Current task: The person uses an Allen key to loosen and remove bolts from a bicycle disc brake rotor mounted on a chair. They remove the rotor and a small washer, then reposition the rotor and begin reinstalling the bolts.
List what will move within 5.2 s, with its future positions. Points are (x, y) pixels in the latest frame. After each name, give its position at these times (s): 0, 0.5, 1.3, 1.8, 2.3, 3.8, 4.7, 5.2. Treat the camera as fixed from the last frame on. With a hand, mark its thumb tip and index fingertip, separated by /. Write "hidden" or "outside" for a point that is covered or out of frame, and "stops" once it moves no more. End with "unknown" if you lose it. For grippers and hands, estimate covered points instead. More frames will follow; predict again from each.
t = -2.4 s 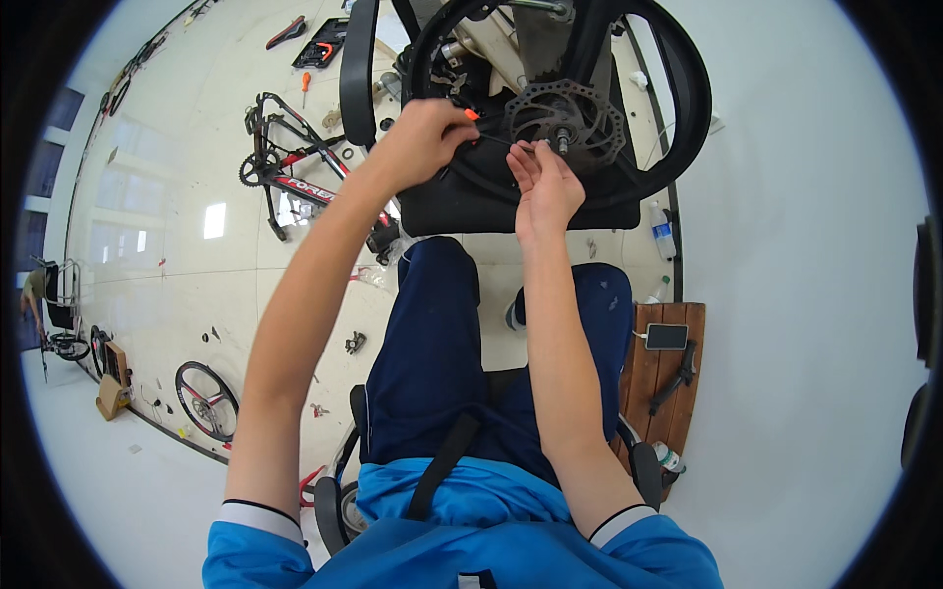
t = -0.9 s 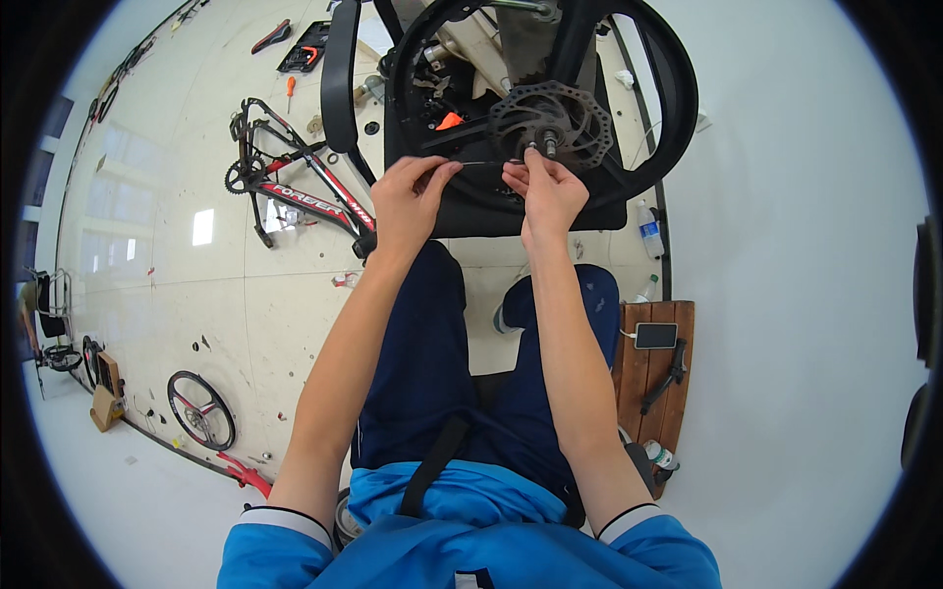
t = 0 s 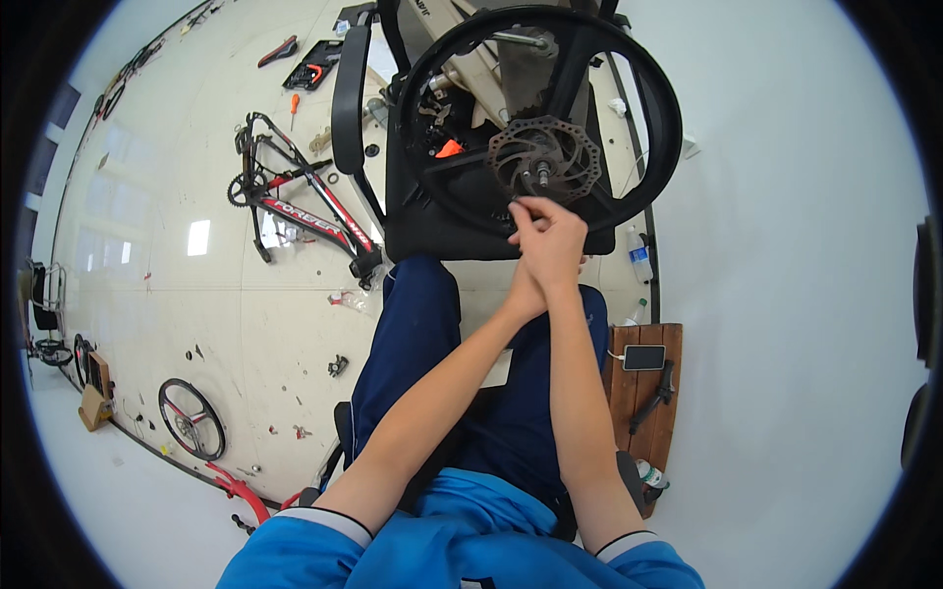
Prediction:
thin metal Allen key: (489, 243) (494, 270) (511, 244) (516, 233) (529, 224) (534, 224) (538, 206) (529, 207)
left hand: (566, 267)/(568, 245) (485, 276)/(484, 266) (505, 274)/(517, 280) (498, 253)/(513, 259) (517, 255)/(528, 272) (535, 181)/(537, 194) (532, 174)/(533, 184) (524, 179)/(529, 181)
right hand: (515, 210)/(517, 204) (498, 276)/(501, 259) (528, 197)/(503, 199) (531, 189)/(507, 189) (524, 257)/(510, 246) (545, 255)/(546, 242) (550, 263)/(535, 249) (541, 262)/(528, 253)

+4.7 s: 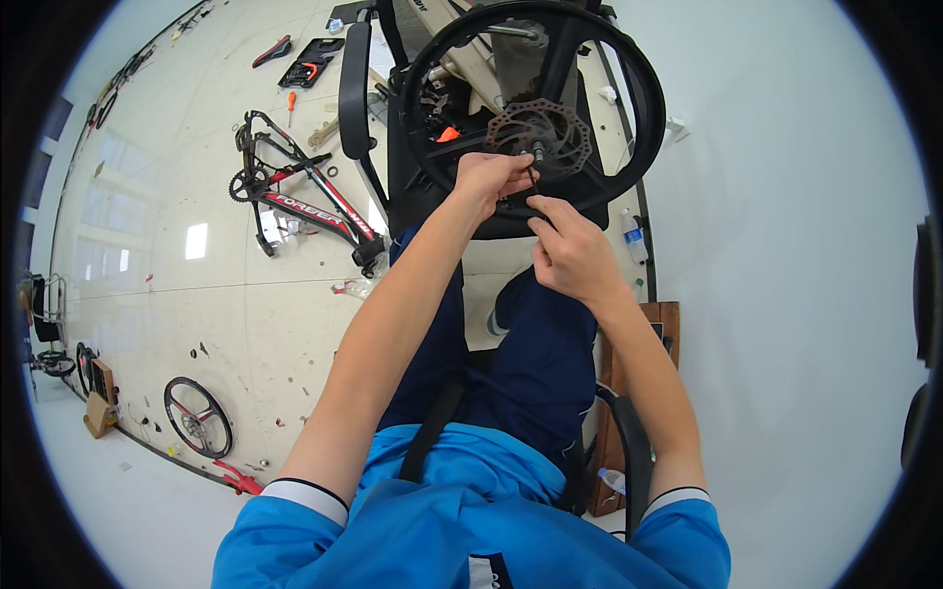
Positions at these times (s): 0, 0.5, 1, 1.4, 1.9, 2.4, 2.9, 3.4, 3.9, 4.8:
left hand: (526, 155)/(528, 164) (519, 160)/(524, 163) (526, 155)/(530, 160) (520, 153)/(528, 160) (515, 148)/(514, 139) (522, 152)/(519, 140) (522, 164)/(520, 157) (514, 159)/(513, 153) (511, 158)/(513, 140) (501, 161)/(519, 152)
right hand: (547, 234)/(533, 220) (538, 233)/(526, 224) (531, 222)/(538, 188) (503, 213)/(508, 203) (511, 218)/(518, 206) (499, 218)/(507, 210) (517, 288)/(522, 284) (516, 302)/(521, 300) (538, 332)/(540, 329) (549, 338)/(551, 337)

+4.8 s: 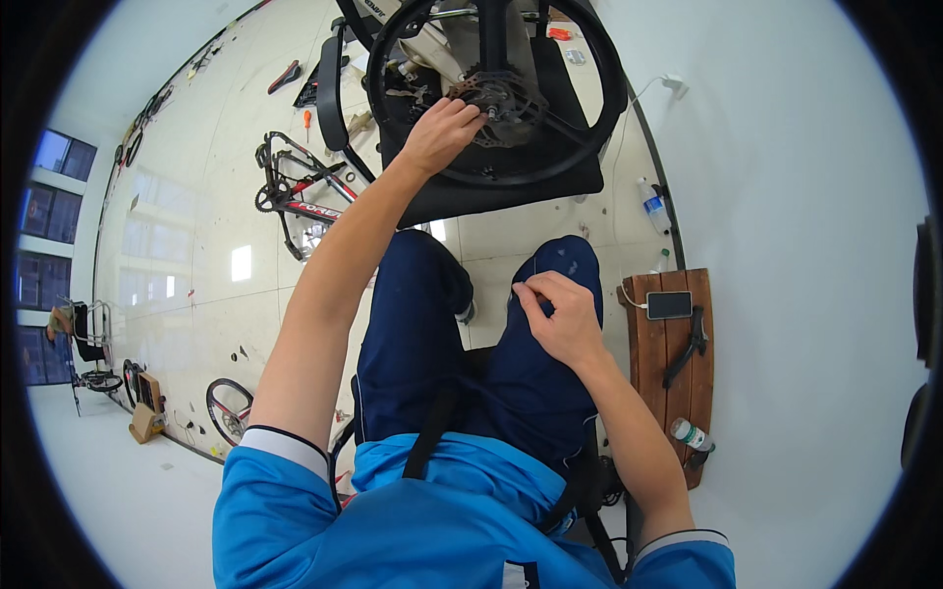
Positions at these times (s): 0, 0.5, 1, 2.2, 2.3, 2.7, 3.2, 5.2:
disc brake rotor: (497, 103) (494, 103) (494, 104) (498, 106) (499, 106) (495, 105) (498, 102) (479, 133)
left hand: (468, 131)/(484, 119) (481, 121)/(484, 116) (479, 117)/(471, 115) (484, 97)/(468, 87) (481, 96)/(464, 87) (466, 92)/(462, 91) (465, 106)/(456, 104) (492, 379)/(494, 365)
right hand: (522, 289)/(526, 290) (523, 287)/(529, 290) (525, 282)/(532, 285) (525, 276)/(531, 279) (527, 274)/(533, 277) (528, 274)/(534, 278) (533, 271)/(540, 275) (519, 390)/(513, 386)

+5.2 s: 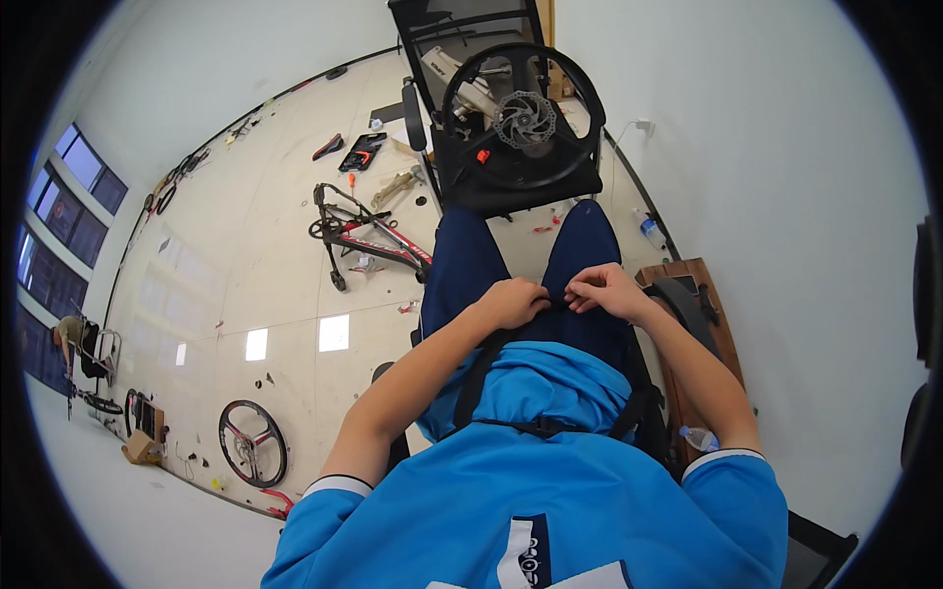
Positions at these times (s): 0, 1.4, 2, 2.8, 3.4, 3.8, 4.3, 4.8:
left hand: (544, 307)/(544, 301) (549, 287)/(548, 282) (554, 280)/(556, 276) (547, 273)/(544, 271) (547, 282)/(545, 279) (547, 283)/(545, 279) (548, 290)/(546, 286) (543, 267)/(540, 278)
right hand: (572, 286)/(565, 291) (583, 279)/(580, 275) (580, 290)/(575, 282) (586, 283)/(587, 283) (580, 301)/(582, 295) (580, 300)/(582, 293) (582, 306)/(584, 297) (590, 305)/(588, 301)

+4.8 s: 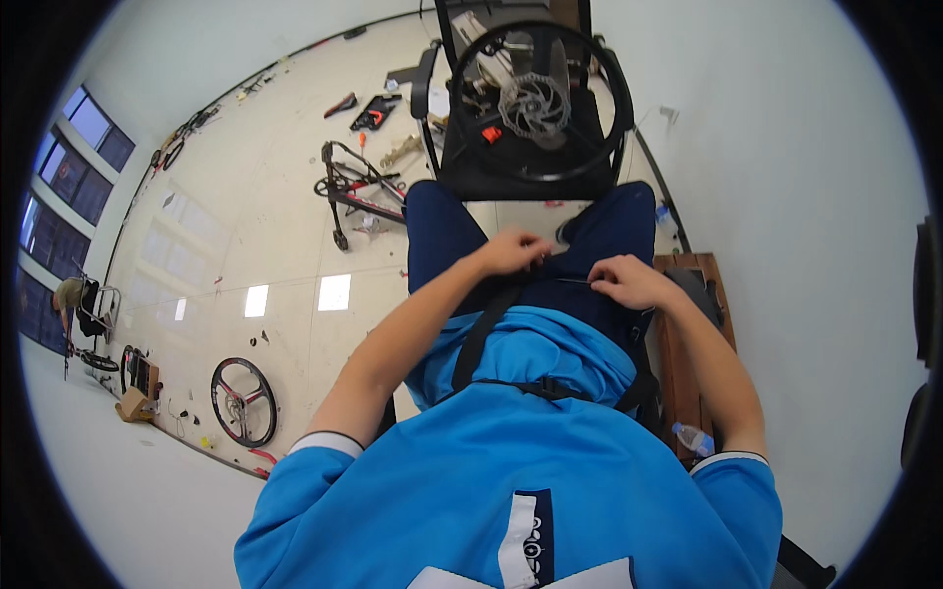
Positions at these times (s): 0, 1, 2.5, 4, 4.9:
thin metal Allen key: (575, 280) (588, 302) (586, 295) (590, 269) (581, 233)
black three-spoke bicycle wheel: (536, 102) (534, 112) (532, 145) (532, 137) (532, 137)
black mesh-back office chair: (523, 144) (519, 146) (516, 190) stops
left hand: (547, 244)/(543, 255) (487, 199)/(490, 213) (483, 244)/(480, 259) (548, 234)/(549, 233) (550, 234)/(554, 224)
right hand: (593, 288)/(591, 284) (599, 305)/(600, 303) (603, 301)/(599, 297) (621, 262)/(622, 262) (607, 234)/(607, 237)

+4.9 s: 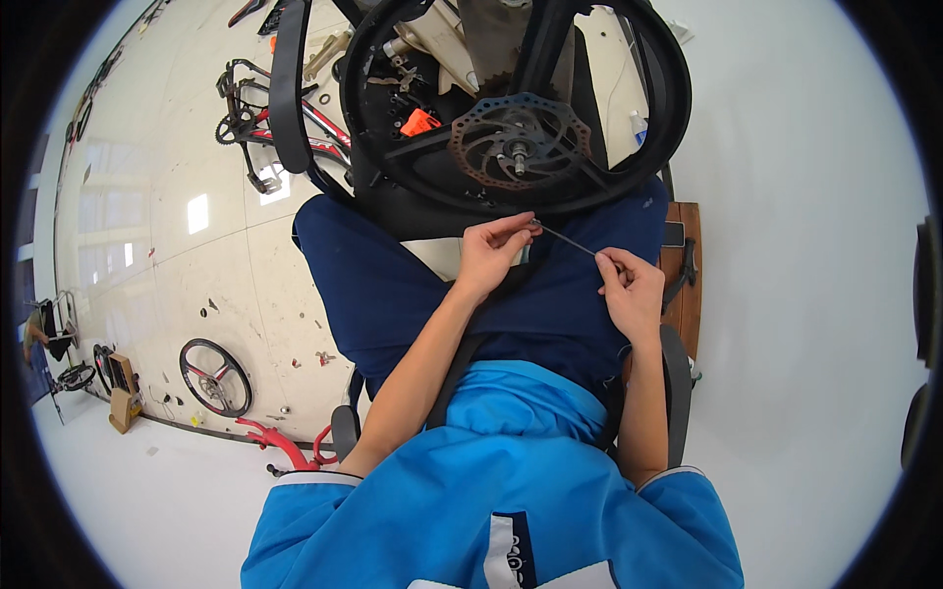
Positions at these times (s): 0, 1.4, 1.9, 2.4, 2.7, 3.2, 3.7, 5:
thin metal Allen key: (569, 240) (511, 273) (503, 277) (501, 276) (503, 277) (501, 277) (478, 242) (509, 238)
small rotor bolt: (536, 222) (521, 203) (515, 212) (512, 212) (515, 211) (518, 210) (490, 167) (516, 164)
left hand: (527, 232)/(533, 214) (521, 207)/(523, 201) (512, 215)/(514, 211) (512, 215)/(514, 210) (515, 214)/(517, 210) (517, 213)/(519, 208) (490, 174)/(489, 167) (518, 168)/(516, 160)
right hand: (602, 256)/(601, 255) (551, 224)/(546, 222) (570, 151)/(571, 164) (571, 158)/(572, 174) (570, 158)/(574, 174) (569, 157)/(573, 173) (543, 169)/(574, 171) (563, 165)/(574, 174)

